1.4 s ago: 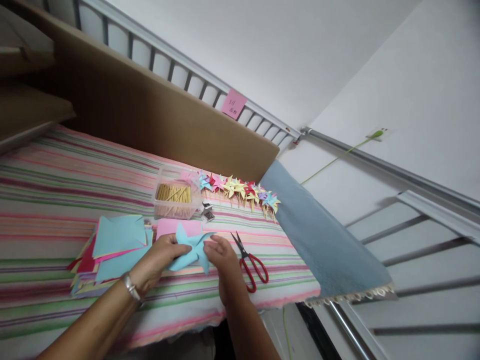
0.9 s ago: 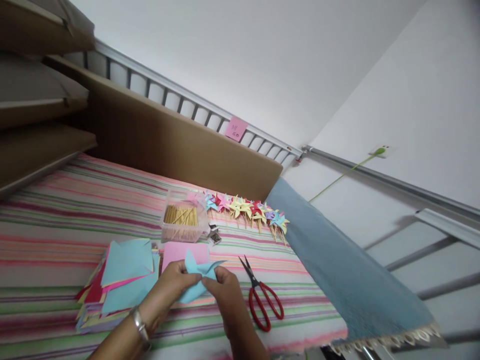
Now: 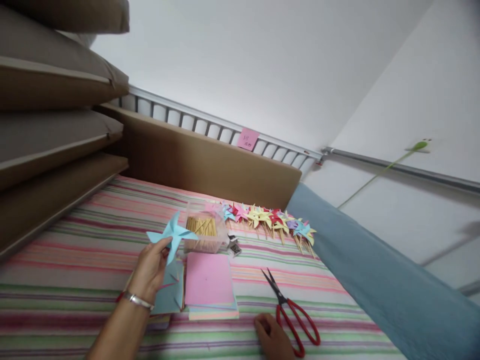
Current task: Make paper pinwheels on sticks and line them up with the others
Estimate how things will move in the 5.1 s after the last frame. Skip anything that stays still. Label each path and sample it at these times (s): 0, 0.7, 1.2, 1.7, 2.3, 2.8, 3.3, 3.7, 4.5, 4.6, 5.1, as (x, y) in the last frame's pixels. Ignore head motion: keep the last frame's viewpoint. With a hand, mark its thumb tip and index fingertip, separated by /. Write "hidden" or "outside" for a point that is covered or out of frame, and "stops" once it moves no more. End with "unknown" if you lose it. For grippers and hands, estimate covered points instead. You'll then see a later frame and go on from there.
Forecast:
light blue paper pinwheel: (174, 236) (187, 241) (197, 244) (208, 251) (221, 260) (222, 262) (224, 264) (225, 264) stops
small metal thumbtack: hidden hidden hidden (243, 252) (230, 262) (225, 265) (226, 266) stops
right hand: (259, 320)/(257, 326) (235, 247)/(237, 246) unknown

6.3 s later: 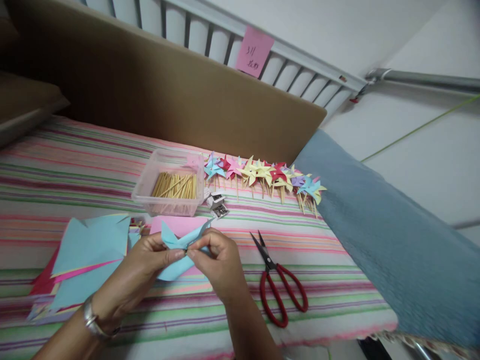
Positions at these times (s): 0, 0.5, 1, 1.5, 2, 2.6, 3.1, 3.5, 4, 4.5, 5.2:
light blue paper pinwheel: (184, 249) (184, 250) (184, 251) (185, 247) (183, 244) (185, 245) (180, 241) (174, 232) (182, 240) (181, 241) (190, 240)
small metal thumbtack: (185, 251) (186, 252) (185, 252) (185, 250) (185, 247) (187, 247) (186, 245) (184, 243) (183, 241) stops
left hand: (188, 250)/(186, 248) (188, 251)/(189, 242) (188, 252)/(189, 241) (187, 249)/(189, 237) (187, 245)/(186, 243) (189, 244)/(193, 233) (183, 239)/(181, 240) (176, 231)/(171, 228) (187, 239)/(186, 235) (185, 238)/(185, 232) (175, 247)/(190, 238)
right hand: (191, 251)/(192, 255) (190, 252)/(191, 256) (191, 252)/(192, 256) (192, 249)/(191, 250) (192, 248)/(197, 235) (193, 247)/(206, 210) (189, 251)/(196, 217) (192, 239)/(190, 231) (197, 237)/(192, 235) (199, 241)/(189, 235) (187, 239)/(189, 227)

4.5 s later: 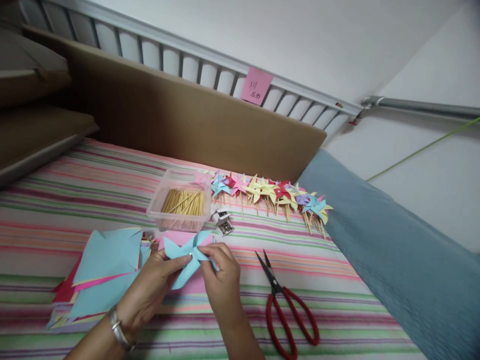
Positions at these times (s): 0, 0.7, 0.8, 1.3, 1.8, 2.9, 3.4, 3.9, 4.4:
light blue paper pinwheel: (190, 256) (198, 255) (198, 255) (190, 251) (188, 251) (189, 255) (139, 220) (139, 227) (92, 211)
left hand: (194, 253)/(194, 247) (184, 262)/(198, 253) (185, 262)/(198, 254) (191, 251)/(190, 245) (191, 250)/(190, 245) (192, 255)/(194, 253) (146, 223)/(147, 222) (143, 229)/(142, 226) (102, 216)/(92, 215)
right hand: (206, 257)/(197, 250) (196, 254)/(197, 242) (196, 254)/(197, 244) (208, 247)/(204, 245) (201, 256)/(193, 246) (201, 259)/(202, 245) (215, 248)/(216, 236) (198, 259)/(201, 247) (199, 233)/(198, 222)

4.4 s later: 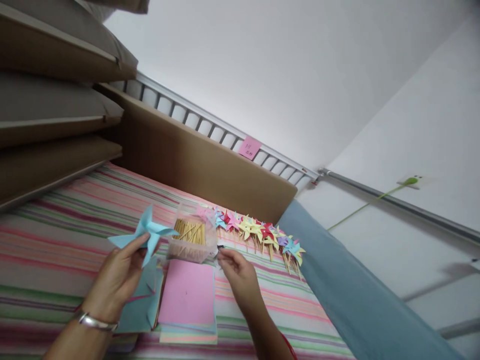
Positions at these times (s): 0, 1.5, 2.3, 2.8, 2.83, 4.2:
light blue paper pinwheel: (148, 233) (215, 291) (214, 286) stops
thin wooden stick: hidden (225, 275) (217, 278) (215, 277) stops
left hand: (151, 237)/(150, 236) (217, 286)/(220, 292) (211, 280)/(214, 279) (208, 277)/(212, 278) stops
right hand: (219, 260)/(216, 251) (224, 274)/(221, 274) (216, 280)/(213, 277) stops

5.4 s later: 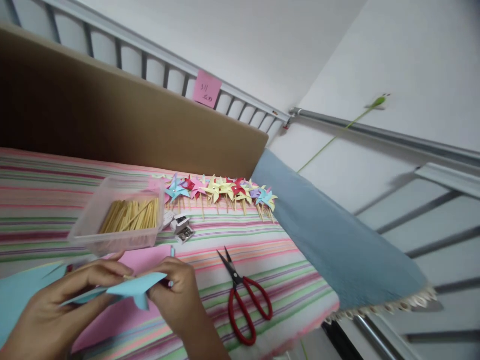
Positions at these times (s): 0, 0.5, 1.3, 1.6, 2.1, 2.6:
light blue paper pinwheel: (127, 290) (126, 289) (128, 289) (129, 289) (124, 288) (111, 268)
right hand: (146, 285)/(133, 283) (148, 281)/(142, 296) (150, 284)/(138, 298) (150, 285)/(140, 298) (147, 286)/(139, 296) (152, 276)/(145, 276)

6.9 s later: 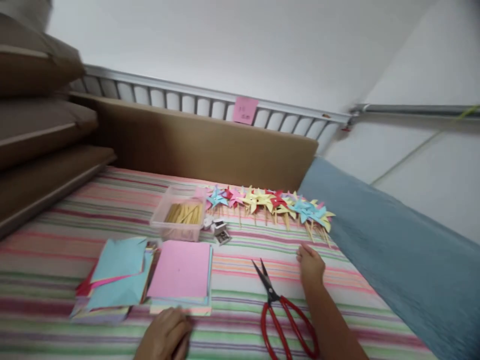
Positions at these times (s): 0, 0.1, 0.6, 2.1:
left hand: (184, 334)/(194, 327) (184, 336)/(193, 333) (108, 276)/(112, 259) (108, 252)/(111, 251)
right hand: (301, 240)/(300, 239) (284, 244)/(284, 242) (177, 270)/(177, 268) (177, 268)/(174, 267)

